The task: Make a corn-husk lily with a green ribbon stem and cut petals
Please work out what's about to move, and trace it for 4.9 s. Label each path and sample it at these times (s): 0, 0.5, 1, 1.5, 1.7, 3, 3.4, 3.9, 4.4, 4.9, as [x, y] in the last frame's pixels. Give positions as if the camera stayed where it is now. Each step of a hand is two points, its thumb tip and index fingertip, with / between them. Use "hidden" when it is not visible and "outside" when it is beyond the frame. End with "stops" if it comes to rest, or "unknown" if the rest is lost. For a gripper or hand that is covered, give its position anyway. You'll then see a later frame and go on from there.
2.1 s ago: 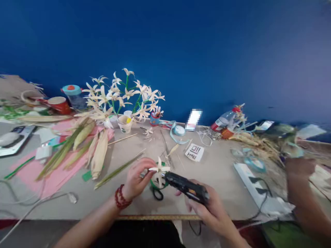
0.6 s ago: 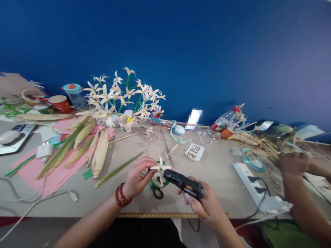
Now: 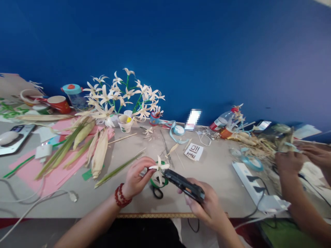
white corn-husk lily: [159, 167] [156, 163] [156, 165] [155, 168] [154, 169] [152, 177] [152, 179] [152, 179] [152, 179] [154, 173]
black hot glue gun: [185, 186] [219, 165] [198, 167] stops
left hand: [154, 169]/[155, 169] [151, 166]/[152, 165] [151, 167]/[152, 166] [150, 170]/[152, 169] [150, 170]/[152, 169] [148, 176]/[150, 177] [148, 178]/[150, 177] [148, 179]/[150, 177] [148, 178]/[150, 177] [150, 173]/[151, 173]
right hand: [189, 196]/[183, 194] [214, 173]/[213, 169] [202, 172]/[202, 165] [157, 173]/[157, 164] [155, 172]/[155, 166] [152, 179]/[152, 173] [151, 182]/[152, 174] [151, 183]/[152, 174] [152, 182]/[152, 173] [153, 178]/[154, 169]

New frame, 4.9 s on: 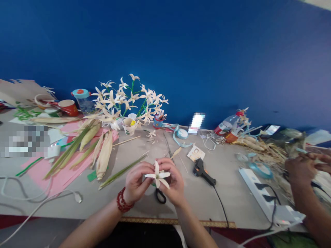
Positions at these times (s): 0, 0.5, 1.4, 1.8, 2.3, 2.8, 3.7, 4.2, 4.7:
white corn-husk lily: [157, 176] [158, 168] [158, 165] [158, 165] [158, 166] [157, 171] [157, 166] [158, 166] [158, 173]
left hand: [153, 176]/[154, 176] [154, 172]/[155, 170] [153, 171]/[155, 169] [153, 171]/[155, 169] [152, 171]/[154, 170] [152, 174]/[154, 173] [153, 170]/[154, 170] [155, 171]/[155, 170] [153, 175]/[154, 176]
right hand: [156, 181]/[157, 172] [158, 171]/[158, 167] [158, 169]/[158, 166] [157, 169]/[158, 165] [158, 170]/[158, 166] [158, 175]/[157, 168] [158, 173]/[158, 165] [164, 173]/[166, 166] [162, 177]/[166, 167]

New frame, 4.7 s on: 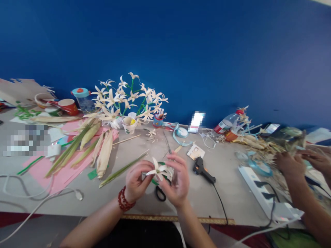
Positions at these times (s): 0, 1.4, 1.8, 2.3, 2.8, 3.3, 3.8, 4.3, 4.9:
white corn-husk lily: [157, 171] [160, 171] [160, 156] [158, 154] [157, 154] [156, 160] [161, 152] stops
green ribbon strip: [155, 182] [157, 183] [160, 180] [156, 178] [155, 177] [156, 173] [157, 169] [158, 172] [157, 172]
left hand: [153, 173]/[154, 173] [155, 171]/[156, 171] [157, 162]/[157, 162] [156, 159]/[156, 159] [154, 160]/[154, 160] [150, 164]/[151, 163] [149, 162]/[148, 154] [150, 161]/[151, 157] [146, 156]/[148, 159]
right hand: [161, 175]/[166, 164] [161, 173]/[169, 164] [162, 160]/[167, 152] [159, 157]/[164, 149] [158, 158]/[164, 151] [157, 163]/[165, 154] [163, 156]/[170, 149] stops

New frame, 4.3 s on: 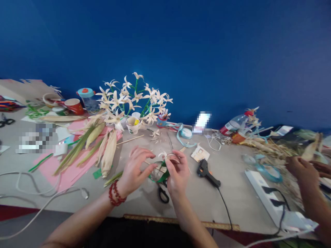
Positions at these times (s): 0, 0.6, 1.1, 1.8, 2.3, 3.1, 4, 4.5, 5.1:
white corn-husk lily: [165, 156] [167, 157] [165, 158] [161, 176] [159, 176] [160, 162] [161, 166] stops
green ribbon strip: [161, 176] [161, 176] [160, 177] [158, 180] [156, 182] [160, 182] [162, 183] stops
left hand: [154, 165]/[155, 160] [150, 160]/[152, 163] [149, 164]/[153, 155] [159, 176]/[162, 174] [156, 176]/[159, 174] [158, 166]/[157, 169] [157, 170]/[159, 170] stops
right hand: [168, 160]/[175, 153] [169, 160]/[176, 153] [167, 161]/[175, 154] [163, 180]/[173, 172] [162, 180]/[170, 170] [167, 167]/[166, 162] [167, 170]/[164, 172] [167, 173]/[163, 173] [168, 173]/[165, 172]

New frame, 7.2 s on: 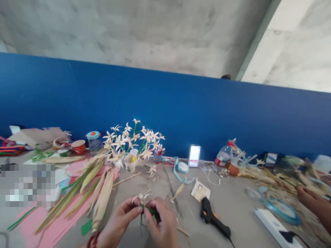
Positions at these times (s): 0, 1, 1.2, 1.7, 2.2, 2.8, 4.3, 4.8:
white corn-husk lily: [142, 199] [142, 202] [152, 193] [155, 189] [152, 183] stops
green ribbon strip: [153, 212] [154, 216] [164, 208] [165, 205] [163, 199] [161, 198] [161, 201] [163, 199]
right hand: [148, 211]/[146, 210] [145, 214]/[145, 212] [159, 208]/[157, 207] [161, 201]/[160, 201] [160, 195]/[159, 193] [156, 191]/[155, 191] [156, 192]/[154, 193] [157, 194]/[154, 196]

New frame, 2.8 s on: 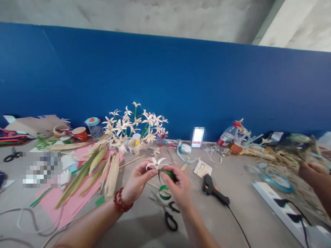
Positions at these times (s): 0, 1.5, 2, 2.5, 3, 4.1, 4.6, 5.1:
left hand: [157, 171]/[154, 171] [156, 172]/[154, 171] [157, 172]/[154, 168] [155, 170]/[155, 168] [155, 171]/[152, 165] [154, 170]/[154, 164] [154, 170]/[152, 170] [153, 170]/[152, 165]

